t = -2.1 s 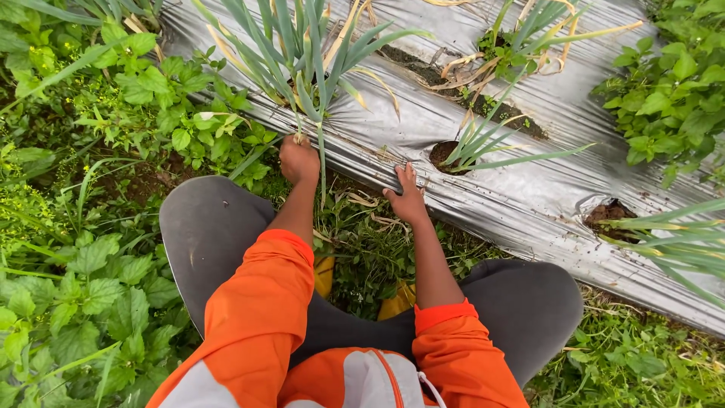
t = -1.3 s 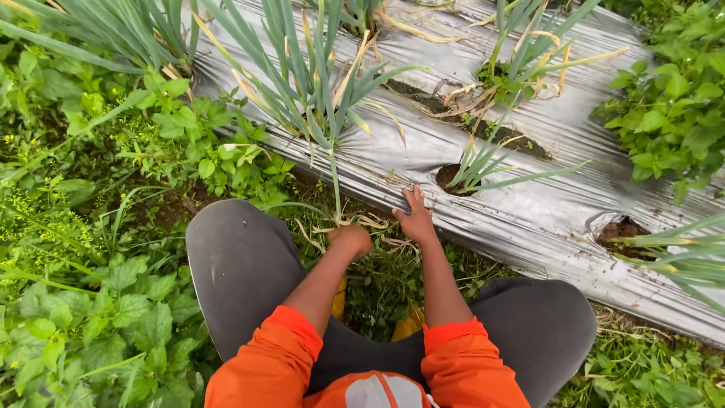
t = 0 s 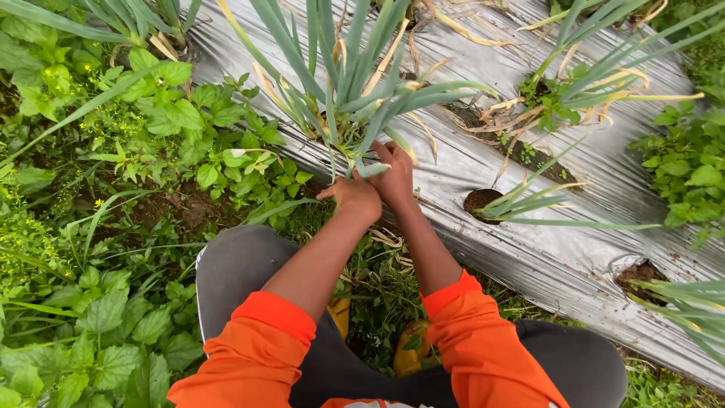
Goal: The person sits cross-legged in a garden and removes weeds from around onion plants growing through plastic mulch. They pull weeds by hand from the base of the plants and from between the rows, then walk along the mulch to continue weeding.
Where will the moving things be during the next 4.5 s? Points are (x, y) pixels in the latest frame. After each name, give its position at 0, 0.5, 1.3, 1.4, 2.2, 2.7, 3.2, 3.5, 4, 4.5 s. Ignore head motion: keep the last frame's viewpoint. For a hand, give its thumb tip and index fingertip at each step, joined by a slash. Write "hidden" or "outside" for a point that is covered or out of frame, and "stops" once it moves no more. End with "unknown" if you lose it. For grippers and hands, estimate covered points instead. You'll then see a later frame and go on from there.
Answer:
left hand: (364, 191)/(356, 172) (370, 203)/(368, 180) (381, 210)/(373, 183) (381, 207)/(372, 181) (377, 213)/(368, 195) (388, 219)/(367, 186) (385, 221)/(363, 181) (382, 218)/(362, 182) (391, 221)/(370, 179) (387, 220)/(369, 178)
right hand: (359, 166)/(367, 143) (365, 145)/(355, 120) (366, 138)/(368, 137) (370, 135)/(372, 138) (446, 146)/(465, 129) (411, 79)/(409, 67) (403, 21)/(405, 26) (408, 42)/(404, 44) outside (412, 43)/(406, 46)

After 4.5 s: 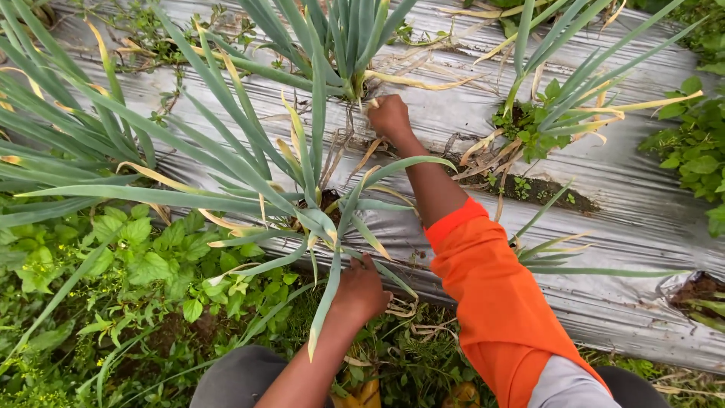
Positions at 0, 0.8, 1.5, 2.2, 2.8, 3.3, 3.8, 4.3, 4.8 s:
long dried yellow onion leaf: (415, 83) (426, 89) (443, 160) (438, 309) (433, 343) stops
left hand: (392, 295)/(363, 253) (392, 289)/(365, 254) (390, 294)/(373, 256) (381, 285)/(365, 261) (386, 281)/(362, 237) (379, 271)/(350, 227) (380, 277)/(350, 231) (378, 273)/(350, 226) (394, 288)/(369, 243)
right hand: (372, 110)/(367, 114) (378, 103)/(376, 105) (398, 223)/(403, 191) (421, 393)/(417, 375) (403, 246)/(399, 225) (349, 198)/(352, 190) (345, 211)/(352, 210) (350, 231)/(360, 226) (426, 348)/(418, 322)

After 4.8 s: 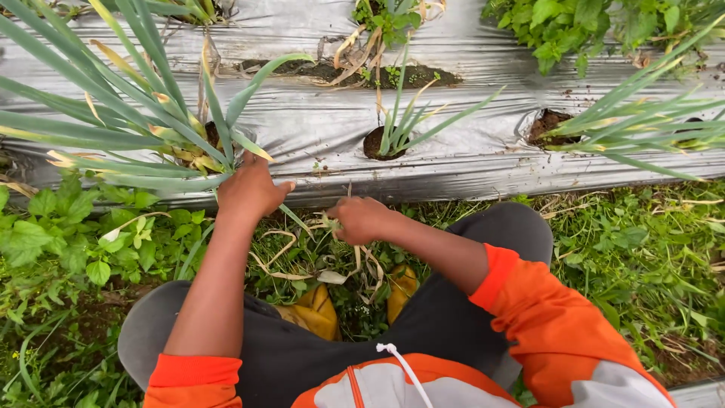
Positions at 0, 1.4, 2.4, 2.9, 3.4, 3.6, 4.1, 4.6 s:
left hand: (292, 188)/(259, 157) (396, 117)/(400, 107) (370, 134)/(373, 138) (370, 129)/(381, 128) (375, 128)/(385, 126) (374, 129)/(385, 126) (375, 120)/(380, 118) (331, 224)/(330, 220)
right hand: (336, 230)/(327, 215) (433, 115)/(434, 117) (476, 85)/(473, 91) (505, 75)/(499, 71) (475, 106)/(458, 89) (446, 123)/(436, 108) (452, 129)/(442, 132) (447, 117)/(441, 122)

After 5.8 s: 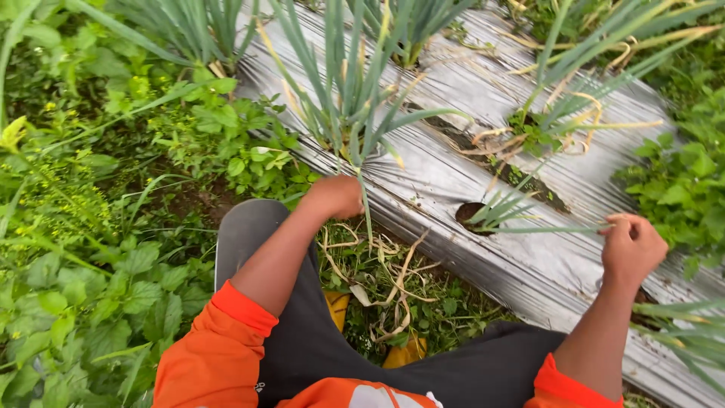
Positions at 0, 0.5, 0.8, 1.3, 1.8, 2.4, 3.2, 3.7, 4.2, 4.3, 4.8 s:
left hand: (363, 210)/(346, 211) (299, 112)/(296, 94) (290, 126)/(279, 122) (285, 140)/(278, 145) (280, 126)/(266, 130) (282, 109)/(272, 118) (278, 110)/(281, 120) (278, 104)/(278, 117) (279, 107)/(268, 113) (280, 104)/(268, 109) (273, 102)/(275, 107)
right hand: (621, 226)/(606, 217) (577, 216)/(570, 207) (495, 220)/(487, 216) (495, 223)/(492, 211) (495, 223)/(496, 203) (507, 224)/(506, 207) (524, 221)/(518, 214) (526, 219)/(519, 211) (533, 220)/(529, 211) (539, 220)/(534, 212) (559, 219)/(554, 211)

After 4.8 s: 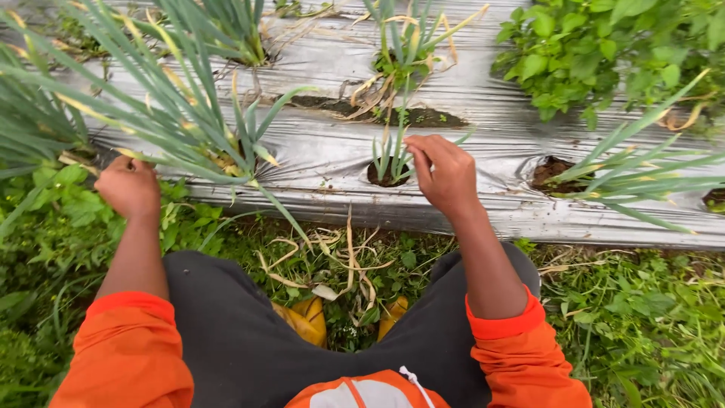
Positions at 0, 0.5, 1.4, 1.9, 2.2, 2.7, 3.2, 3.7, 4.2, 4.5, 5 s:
left hand: (133, 164)/(140, 168) (140, 202)/(130, 206) (146, 168)/(150, 165) (116, 159)/(120, 160) (86, 174)/(98, 172) (270, 264)/(284, 252) (271, 167)/(279, 168) (272, 161)/(284, 163) (284, 181)/(278, 178) (207, 159)/(200, 149) (190, 141)/(183, 127)
right hand: (411, 147)/(405, 142) (393, 147)/(386, 149) (383, 150)/(376, 151) (384, 151)/(377, 151) (377, 154)/(370, 153) (356, 184)/(355, 183) (283, 161)/(286, 156) (280, 173)/(278, 171) (285, 179)/(281, 178) (238, 144)/(227, 142) (182, 141)/(170, 136)

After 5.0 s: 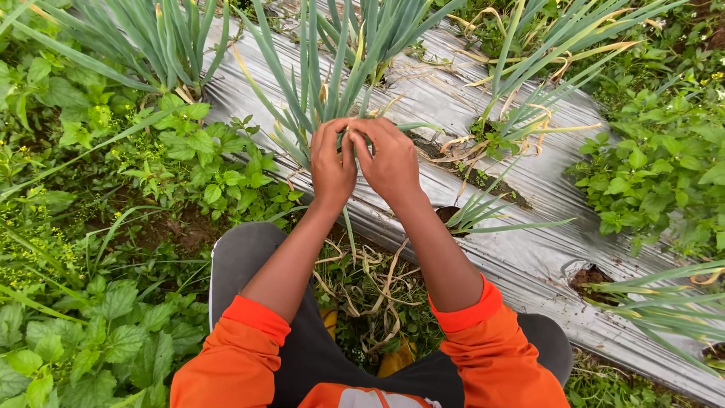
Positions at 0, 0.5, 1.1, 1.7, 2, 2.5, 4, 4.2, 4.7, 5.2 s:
left hand: (348, 133)/(351, 121) (360, 142)/(364, 141) (367, 147)/(372, 149) (375, 147)/(350, 123) (364, 144)/(358, 132) (369, 148)/(368, 146) (304, 119)/(290, 80) (309, 119)/(305, 79) (317, 120)/(318, 119) (308, 125)/(312, 122)
right hand: (352, 133)/(347, 125) (362, 140)/(360, 139) (378, 148)/(374, 146) (397, 132)/(394, 119) (370, 150)/(372, 137) (371, 153)/(374, 155) (391, 200)/(384, 185) (406, 209)/(399, 197) (413, 207)/(406, 196) (413, 207)/(405, 197)

